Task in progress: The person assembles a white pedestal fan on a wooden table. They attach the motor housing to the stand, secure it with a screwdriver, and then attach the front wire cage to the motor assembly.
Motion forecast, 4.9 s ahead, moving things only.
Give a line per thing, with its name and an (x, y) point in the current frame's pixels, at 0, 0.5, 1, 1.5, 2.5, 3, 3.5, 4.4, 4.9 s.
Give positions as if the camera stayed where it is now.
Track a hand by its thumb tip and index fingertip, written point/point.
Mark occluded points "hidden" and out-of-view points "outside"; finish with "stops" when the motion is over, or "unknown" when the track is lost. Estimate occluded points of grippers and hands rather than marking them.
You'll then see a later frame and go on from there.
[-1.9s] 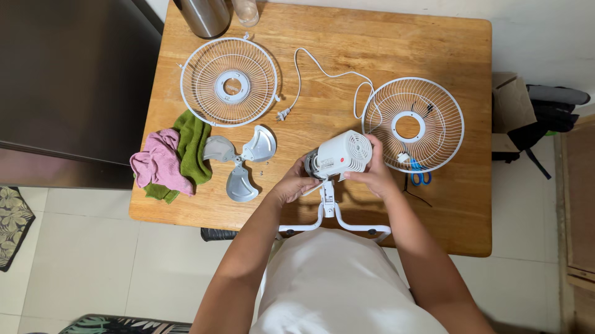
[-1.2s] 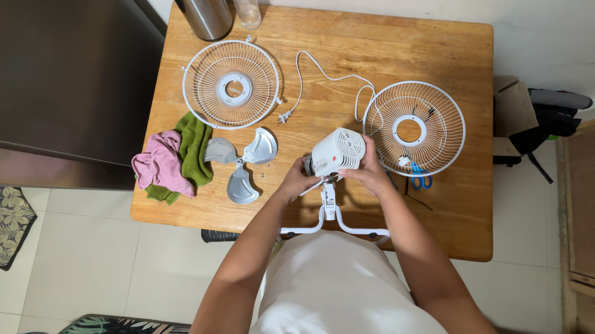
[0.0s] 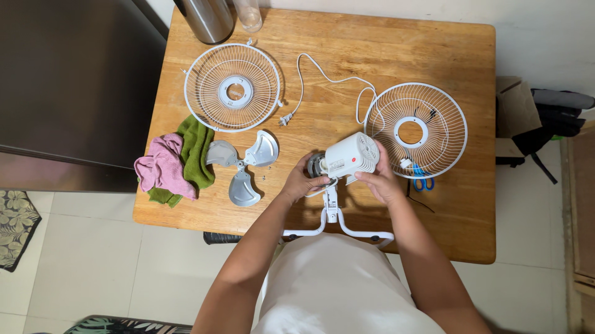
white plastic motor housing: (352, 156) (344, 159) (339, 159) (336, 160) (334, 161) (333, 164) (336, 166) (339, 168) (340, 169)
left hand: (328, 180)/(313, 153) (325, 184)/(314, 154) (318, 180)/(311, 156) (319, 183)/(309, 155) (313, 185)/(308, 158) (316, 187)/(312, 160) (320, 185)/(320, 153) (309, 154)/(331, 151) (311, 152)/(332, 151)
right hand: (357, 176)/(371, 141) (353, 176)/(362, 144) (345, 179)/(355, 142) (342, 180)/(352, 141) (338, 181)/(351, 144) (334, 186)/(349, 143) (338, 195)/(354, 144) (342, 194)/(357, 147) (342, 195)/(353, 151)

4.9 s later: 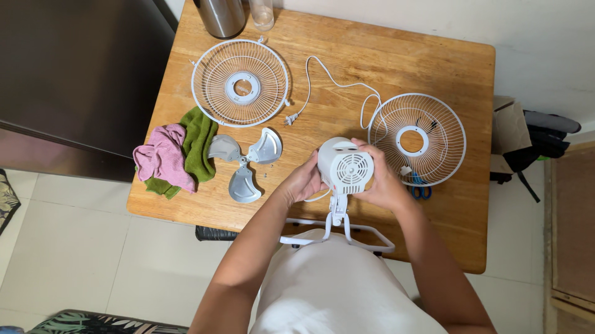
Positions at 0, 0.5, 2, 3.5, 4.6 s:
white plastic motor housing: (346, 166) (346, 167) (350, 178) (353, 174) (365, 166)
left hand: (316, 149)/(336, 150) (315, 146)/(336, 147) (318, 150)/(336, 144) (320, 151)/(338, 143) (329, 134)/(334, 122)
right hand: (345, 192)/(361, 149) (344, 193)/(361, 152) (361, 196)/(368, 156) (333, 200)/(379, 164) (363, 190)/(396, 154)

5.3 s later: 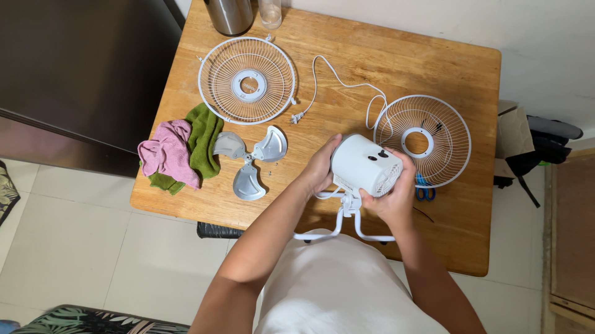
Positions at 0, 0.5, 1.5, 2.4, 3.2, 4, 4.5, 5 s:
white plastic motor housing: (366, 165) (360, 160) (356, 168) (323, 164) (336, 165) (323, 166) (327, 164) (347, 164)
fan motor on white tubular stand: (350, 204) (350, 203) (345, 204) (326, 209) (332, 209) (328, 208) (331, 209) (339, 209)
left hand: (338, 136)/(351, 136) (333, 133)/(352, 140) (334, 136)/(355, 141) (317, 136)/(339, 150) (325, 156)/(323, 139) (313, 159)/(322, 142) (321, 157)/(324, 139) (350, 150)/(332, 146)
right hand: (359, 189)/(395, 153) (357, 183)/(385, 141) (343, 186)/(377, 162) (321, 182)/(355, 140) (336, 178)/(348, 150) (348, 172)/(348, 167) (345, 182)/(347, 167) (359, 174)/(350, 166)

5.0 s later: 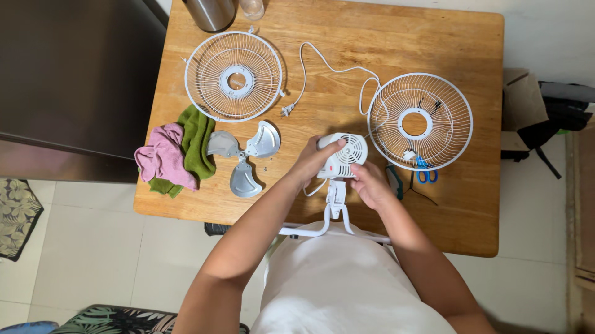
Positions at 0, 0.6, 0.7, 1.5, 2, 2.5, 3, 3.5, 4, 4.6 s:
white plastic motor housing: (341, 155) (358, 149) (356, 152) (354, 157) (353, 159) (361, 161) (364, 161) (356, 161) stops
fan motor on white tubular stand: (336, 201) (347, 196) (347, 197) (345, 200) (343, 201) (348, 204) (352, 204) (351, 206) stops
left hand: (340, 141)/(325, 138) (337, 172)/(340, 173) (335, 174)/(336, 176) (328, 181)/(333, 184) (339, 161)/(338, 163) (332, 164)/(332, 156) (336, 162)/(338, 140) (334, 171)/(338, 134) (319, 144)/(335, 133) (332, 151)/(338, 135)
right hand: (353, 165)/(345, 157) (377, 166)/(357, 154) (375, 167)/(357, 156) (370, 169)/(359, 159) (364, 175)/(359, 157) (373, 178)/(364, 159) (383, 173)/(371, 153) (378, 168)/(368, 153) (350, 180)/(374, 143) (349, 181)/(383, 143)

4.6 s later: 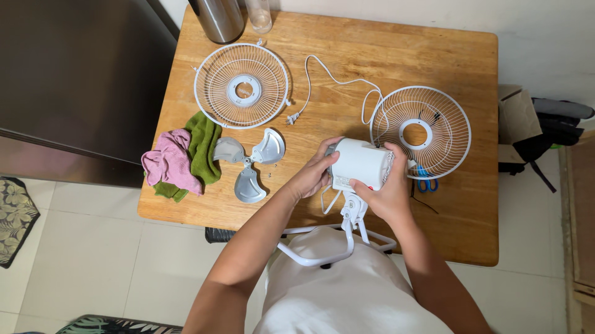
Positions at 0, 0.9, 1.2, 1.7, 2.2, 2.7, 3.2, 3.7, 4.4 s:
white plastic motor housing: (361, 165) (352, 165) (340, 166) (337, 163) (333, 161) (332, 160) (336, 151) (343, 147) (336, 141)
fan motor on white tubular stand: (353, 211) (348, 210) (342, 210) (344, 207) (342, 205) (341, 205) (346, 205) (349, 202) (343, 195)
left hand: (337, 153)/(342, 139) (331, 158)/(333, 138) (310, 155)/(336, 149) (311, 146)/(338, 150) (321, 158)/(333, 152) (325, 157)/(328, 142) (315, 149)/(335, 147) (327, 138)/(346, 143) (316, 130)/(340, 131)
right hand: (354, 182)/(387, 146) (353, 186)/(388, 142) (367, 168)/(348, 158) (354, 169)/(357, 146) (346, 168)/(354, 146) (351, 168)/(361, 142) (349, 191)/(340, 184) (337, 196)/(335, 195) (374, 159)/(364, 150)

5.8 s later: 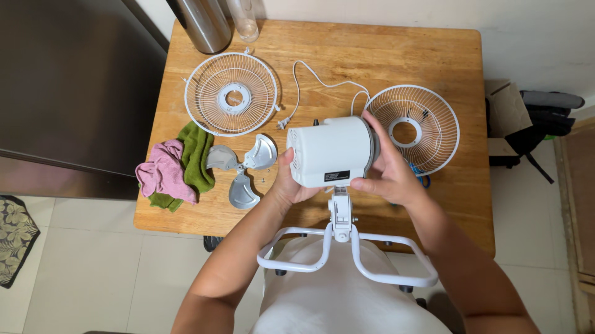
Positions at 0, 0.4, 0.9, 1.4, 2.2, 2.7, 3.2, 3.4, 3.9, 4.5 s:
white plastic motor housing: (330, 152) (325, 161) (335, 162) (336, 162) (337, 177) (341, 184) (339, 182) (340, 182) (346, 177) (347, 171)
fan motor on white tubular stand: (341, 216) (340, 222) (345, 211) (347, 209) (321, 196) (323, 183) (324, 174) (325, 174) (330, 170) (332, 168)
left hand: (287, 148)/(330, 136) (287, 162)/(324, 146) (308, 171)/(328, 148) (311, 174)/(328, 140) (327, 211)/(320, 142) (333, 213)/(326, 157) (343, 216)/(324, 150) (350, 209)/(323, 150) (360, 195)/(322, 159) (360, 186)/(325, 153)
right hand: (352, 184)/(365, 115) (350, 191)/(363, 133) (365, 175)/(369, 138) (372, 171)/(373, 138) (370, 159)/(366, 151) (356, 167)/(361, 158) (353, 168)/(361, 161) (354, 166)/(363, 162) (358, 156)/(358, 136) (344, 148)/(333, 145)

